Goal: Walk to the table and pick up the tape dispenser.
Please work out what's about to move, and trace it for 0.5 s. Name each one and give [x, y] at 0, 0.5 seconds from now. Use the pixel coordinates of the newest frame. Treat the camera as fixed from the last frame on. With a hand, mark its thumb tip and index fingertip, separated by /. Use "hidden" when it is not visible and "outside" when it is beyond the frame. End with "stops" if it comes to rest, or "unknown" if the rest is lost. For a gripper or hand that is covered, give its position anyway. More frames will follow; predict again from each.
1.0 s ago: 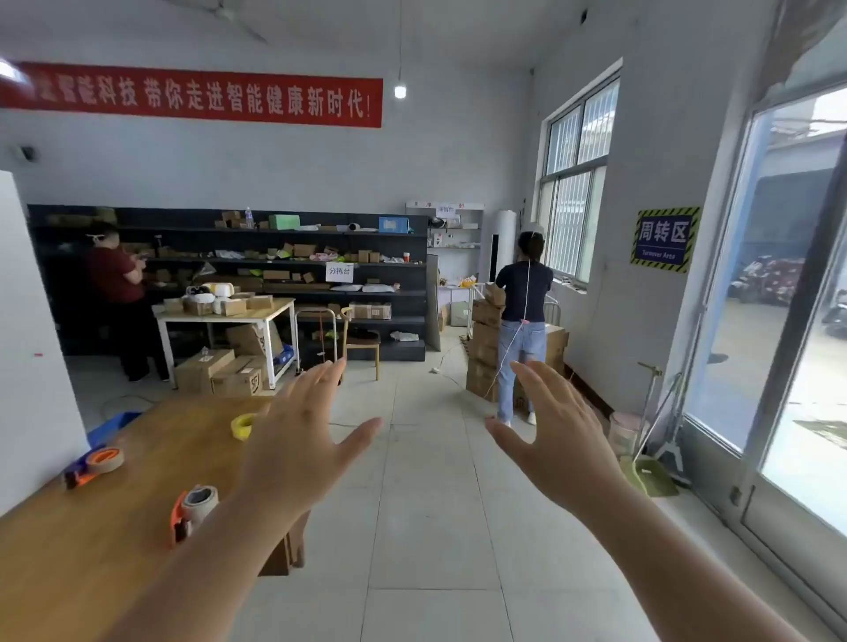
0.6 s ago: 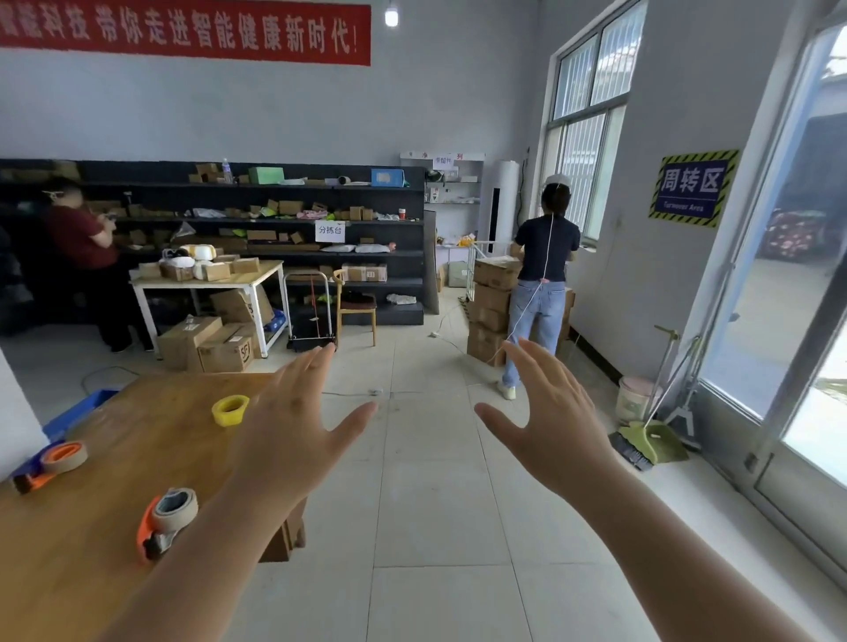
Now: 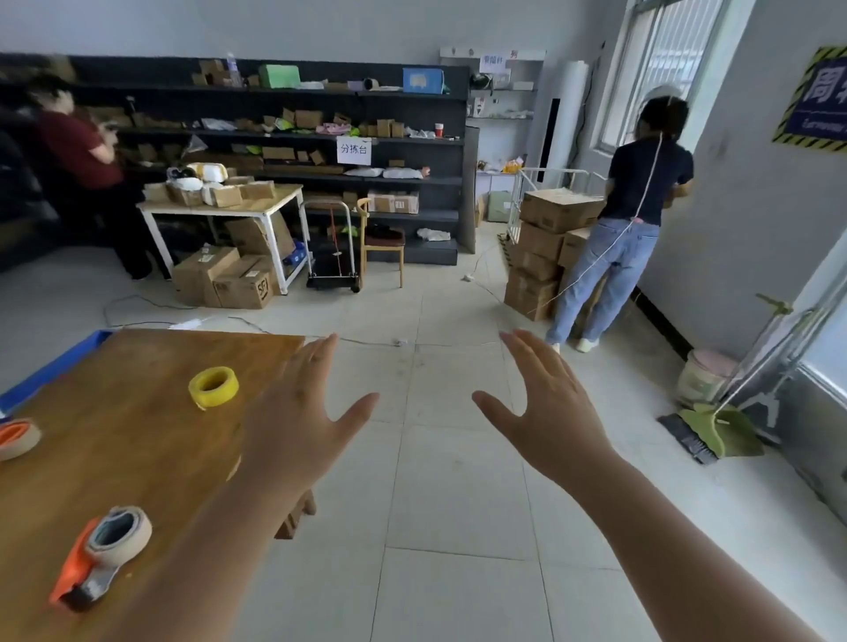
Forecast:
left hand: [374, 390]/[332, 331] [266, 355]/[205, 333]
right hand: [474, 389]/[504, 326] [328, 336]/[326, 294]

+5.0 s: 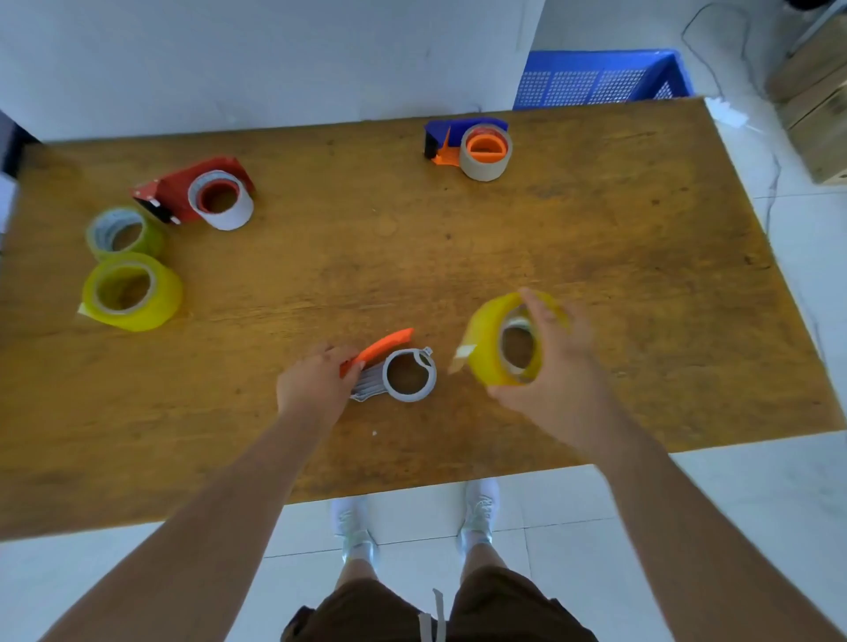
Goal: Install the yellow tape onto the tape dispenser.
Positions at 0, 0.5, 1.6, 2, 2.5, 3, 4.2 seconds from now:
gray tape dispenser with orange handle: [385, 369] [367, 374] stops
yellow tape roll: [511, 343] [408, 367] [408, 386] stops
left hand: [358, 355]/[354, 349] [361, 352]/[360, 354] [356, 411]/[357, 413] [344, 392]/[342, 392] [339, 380]/[340, 376] [342, 394]/[334, 388] [327, 389]/[328, 362]
right hand: [488, 391]/[526, 288] [397, 411]/[399, 322] [392, 429]/[399, 344] [393, 427]/[399, 342] [391, 427]/[400, 344] [390, 426]/[400, 343] [380, 429]/[399, 339]

